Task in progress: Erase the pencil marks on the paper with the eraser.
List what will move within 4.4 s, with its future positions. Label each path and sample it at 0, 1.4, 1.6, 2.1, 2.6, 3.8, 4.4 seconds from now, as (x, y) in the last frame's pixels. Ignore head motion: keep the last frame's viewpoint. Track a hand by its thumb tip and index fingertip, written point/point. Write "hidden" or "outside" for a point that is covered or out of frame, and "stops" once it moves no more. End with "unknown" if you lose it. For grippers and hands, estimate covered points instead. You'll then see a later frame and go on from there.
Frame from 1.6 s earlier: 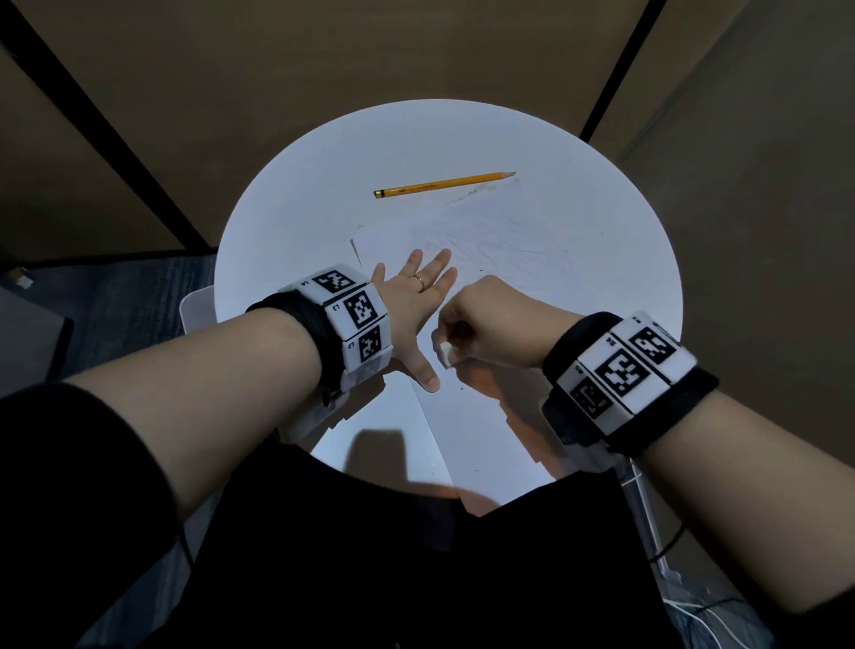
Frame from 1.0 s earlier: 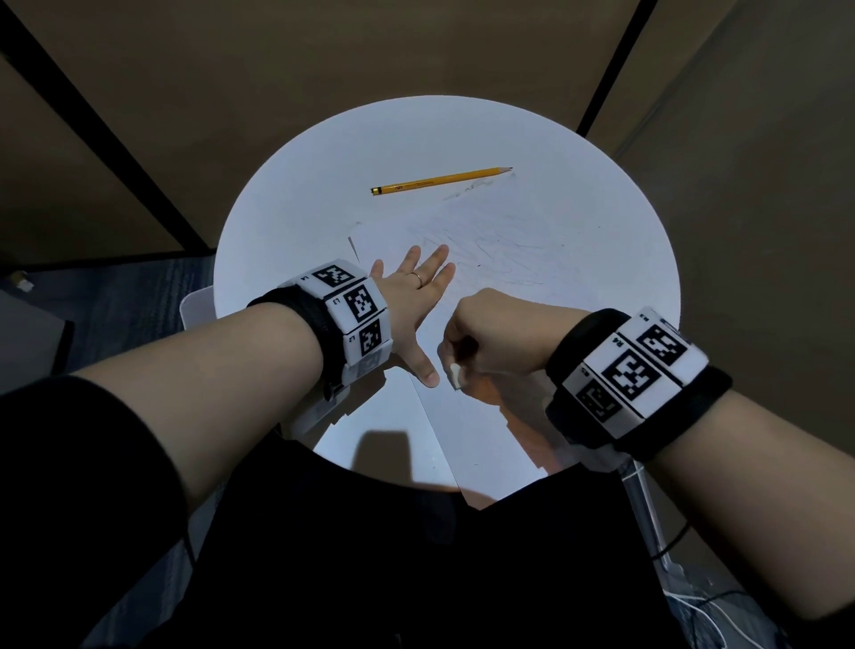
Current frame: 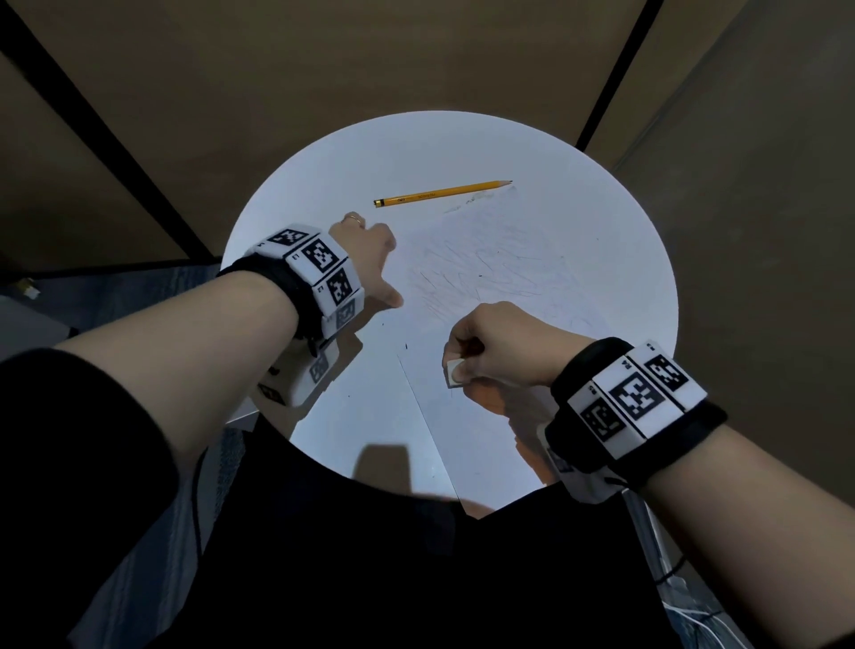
small white eraser: (454, 372) (438, 343) (432, 328) (429, 340) (439, 361) (439, 351) (444, 359)
white paper sheet with pencil scribbles: (489, 328) (478, 294) stops
left hand: (403, 303)/(389, 239) (421, 365)/(430, 259) (415, 372)/(431, 259) (413, 375)/(429, 256) (414, 374)/(430, 256) (429, 401)/(458, 279) (431, 404)/(455, 276)
right hand: (452, 374)/(451, 371) (434, 340)/(435, 340) (433, 323)/(433, 325) (435, 331)/(430, 335) (446, 359)/(439, 364) (438, 344)/(434, 337) (446, 355)/(443, 357)

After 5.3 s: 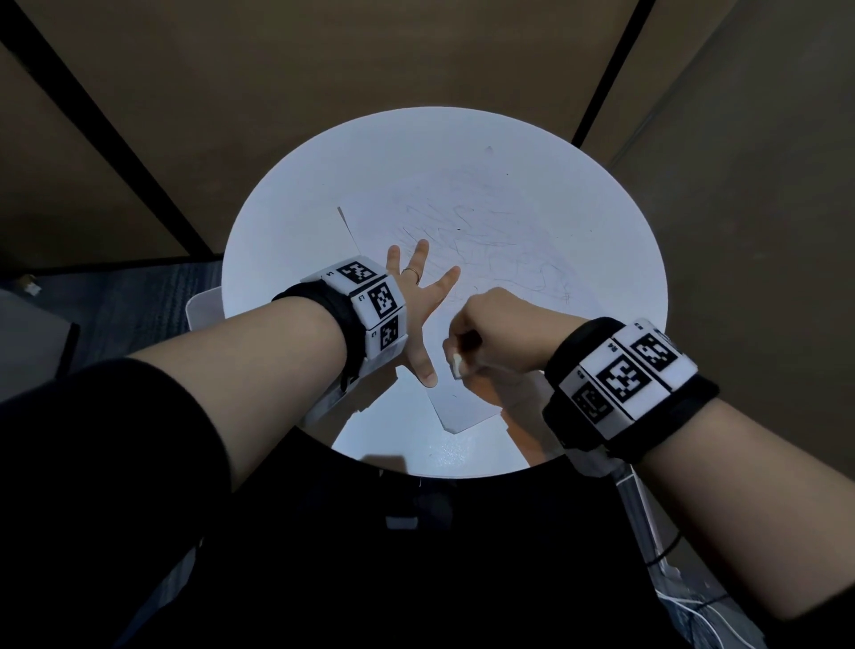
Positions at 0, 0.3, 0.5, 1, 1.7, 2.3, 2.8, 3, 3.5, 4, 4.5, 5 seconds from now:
small white eraser: (457, 365) (444, 347) (462, 377) (452, 358) (461, 392) (467, 361) (479, 388) (473, 371) (483, 369) (485, 364) (462, 398) (468, 389)
left hand: (430, 385)/(452, 264) (429, 384)/(451, 264) (431, 385)/(451, 265) (435, 402)/(459, 281) (445, 419)/(463, 285) (445, 420)/(454, 281) (443, 420)/(448, 277) (446, 420)/(453, 281) (455, 420)/(474, 310) (454, 421)/(475, 309) (451, 426)/(473, 311) (447, 431)/(472, 308)
right hand: (469, 358)/(463, 364) (453, 331)/(445, 335) (473, 366)/(467, 375) (456, 348)/(451, 347) (463, 389)/(463, 388) (465, 361)/(470, 358) (480, 388)/(480, 385) (470, 369)/(470, 367) (475, 364)/(483, 368) (477, 359)/(488, 359) (460, 396)/(466, 394) (463, 393)/(467, 388)

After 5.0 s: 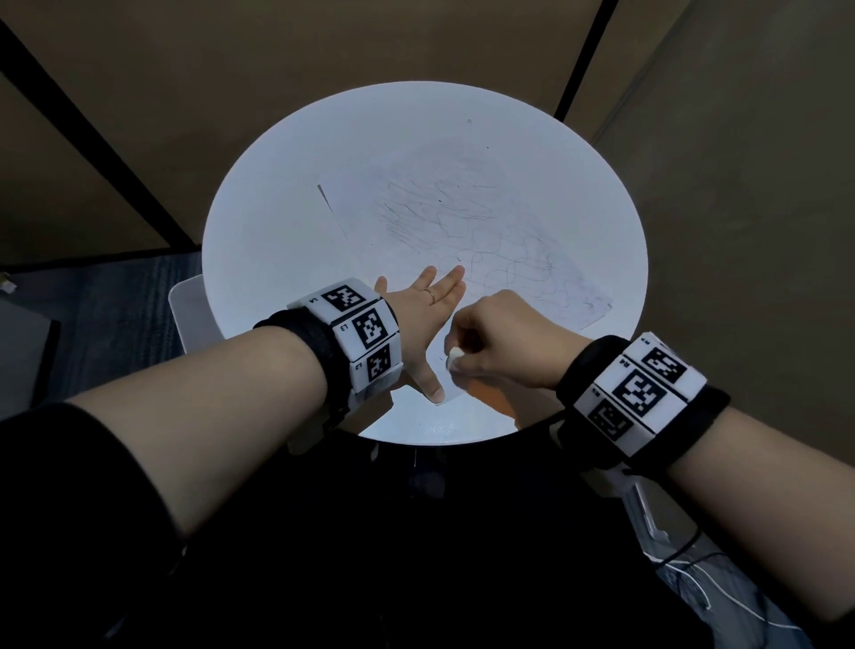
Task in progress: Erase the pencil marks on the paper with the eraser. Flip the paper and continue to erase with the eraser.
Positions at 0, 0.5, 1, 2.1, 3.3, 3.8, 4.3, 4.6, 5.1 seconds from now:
small white eraser: (454, 359) (478, 343) (527, 306) (533, 295) (546, 264) (520, 228) (517, 229) (533, 219) (530, 226)
white paper sheet with pencil scribbles: (458, 250) (455, 250) (455, 249) (454, 260) (420, 271) (395, 283) (381, 285) stops
left hand: (435, 402)/(456, 282) (441, 400)/(459, 279) (396, 247)/(377, 208) (345, 215)/(342, 204) (350, 221)/(325, 199) (322, 240)/(303, 247) (503, 325)/(502, 248) (506, 330)/(504, 242) (505, 328)/(514, 222)
right hand: (449, 363)/(454, 358) (469, 348)/(477, 341) (524, 309)/(525, 308) (530, 292)/(532, 292) (542, 257)/(544, 259) (529, 223)/(524, 228) (515, 225)/(514, 226) (534, 216)/(535, 217) (528, 222)/(532, 223)

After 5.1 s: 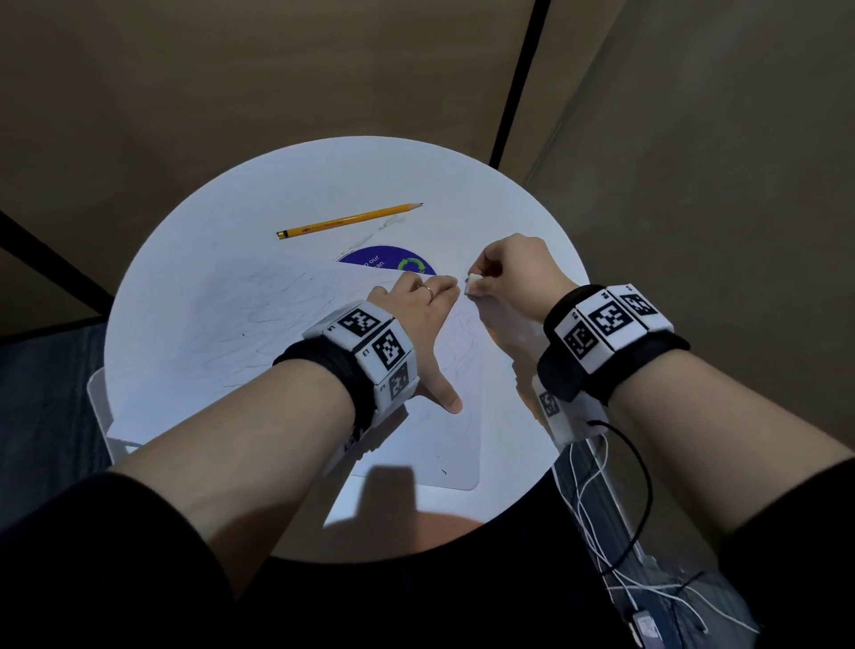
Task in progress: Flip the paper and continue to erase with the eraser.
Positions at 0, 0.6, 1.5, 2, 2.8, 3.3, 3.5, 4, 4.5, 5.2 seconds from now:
small white eraser: (473, 284) (477, 273) (466, 291) (468, 279) (453, 304) (457, 288) (453, 306) (456, 284) (455, 283) (468, 281)
right hand: (470, 281)/(474, 281) (483, 271)/(487, 267) (467, 284)/(471, 280) (469, 272)/(473, 272) (454, 293)/(459, 288) (455, 279)/(460, 277) (451, 296)/(457, 293) (457, 278)/(463, 276) (455, 273)/(452, 259) (468, 274)/(467, 275)

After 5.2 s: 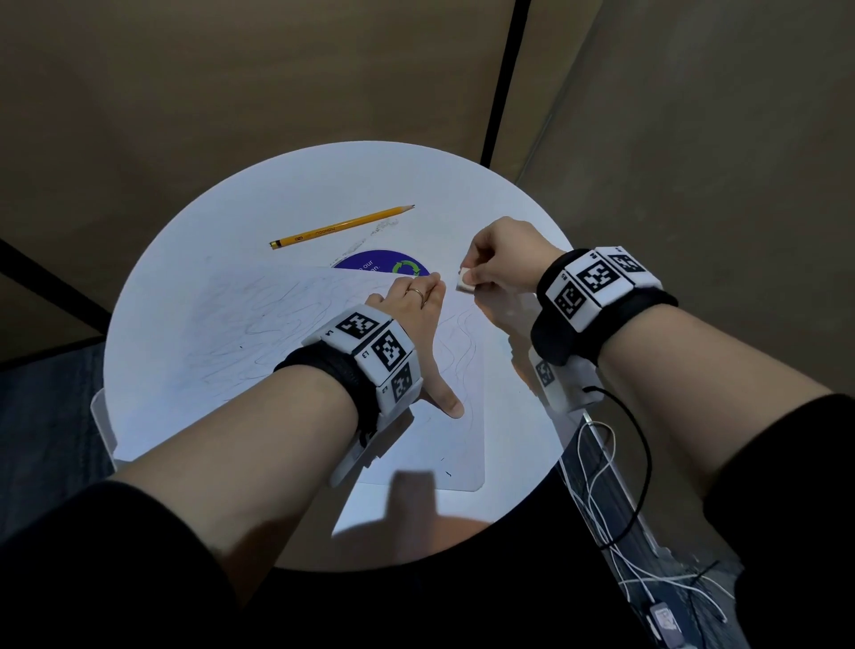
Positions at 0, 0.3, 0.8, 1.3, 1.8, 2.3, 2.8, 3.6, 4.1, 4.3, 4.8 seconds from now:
small white eraser: (465, 281) (468, 280) (471, 276) (458, 289) (468, 303) (471, 296) (473, 303) (481, 284) (475, 327) (473, 315) (469, 318)
left hand: (458, 404)/(440, 275) (458, 404)/(445, 276) (458, 405)/(443, 276) (459, 403)/(448, 276) (459, 405)/(457, 278) (458, 405)/(456, 277) (457, 407)/(460, 279) (459, 408)/(463, 290) stops
right hand: (464, 274)/(463, 276) (468, 272)/(468, 273) (469, 272)/(465, 269) (459, 281)/(457, 275) (469, 295)/(470, 292) (475, 289)/(474, 291) (477, 299)/(479, 297) (483, 275)/(481, 270) (478, 320)/(478, 319) (478, 309)/(478, 309) (473, 312)/(476, 313)

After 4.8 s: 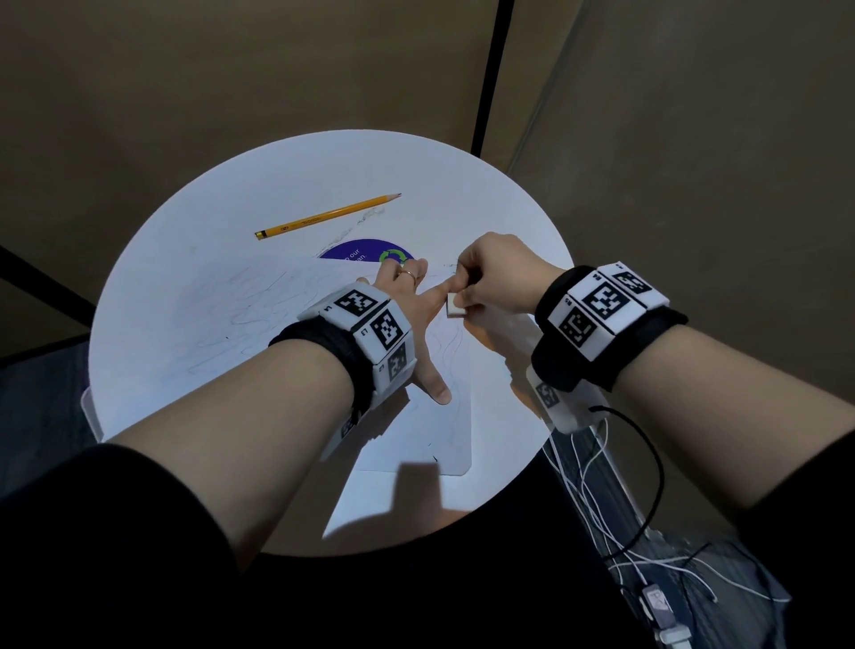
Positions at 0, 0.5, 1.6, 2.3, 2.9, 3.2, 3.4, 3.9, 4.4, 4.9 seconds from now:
small white eraser: (456, 305) (456, 294) (448, 303) (448, 311) (453, 322) (457, 333) (455, 306) (456, 321) (453, 306) (455, 341)
left hand: (445, 397)/(451, 275) (445, 394)/(450, 266) (447, 396)/(442, 282) (446, 397)/(443, 293) (445, 403)/(450, 289) stops
right hand: (460, 298)/(463, 299) (457, 289)/(452, 282) (445, 303)/(453, 295) (445, 309)/(452, 303) (456, 322)/(458, 316) (460, 332)/(464, 326) (456, 307)/(460, 303) (460, 322)/(462, 315) (453, 308)/(458, 303) (454, 344)/(456, 340)

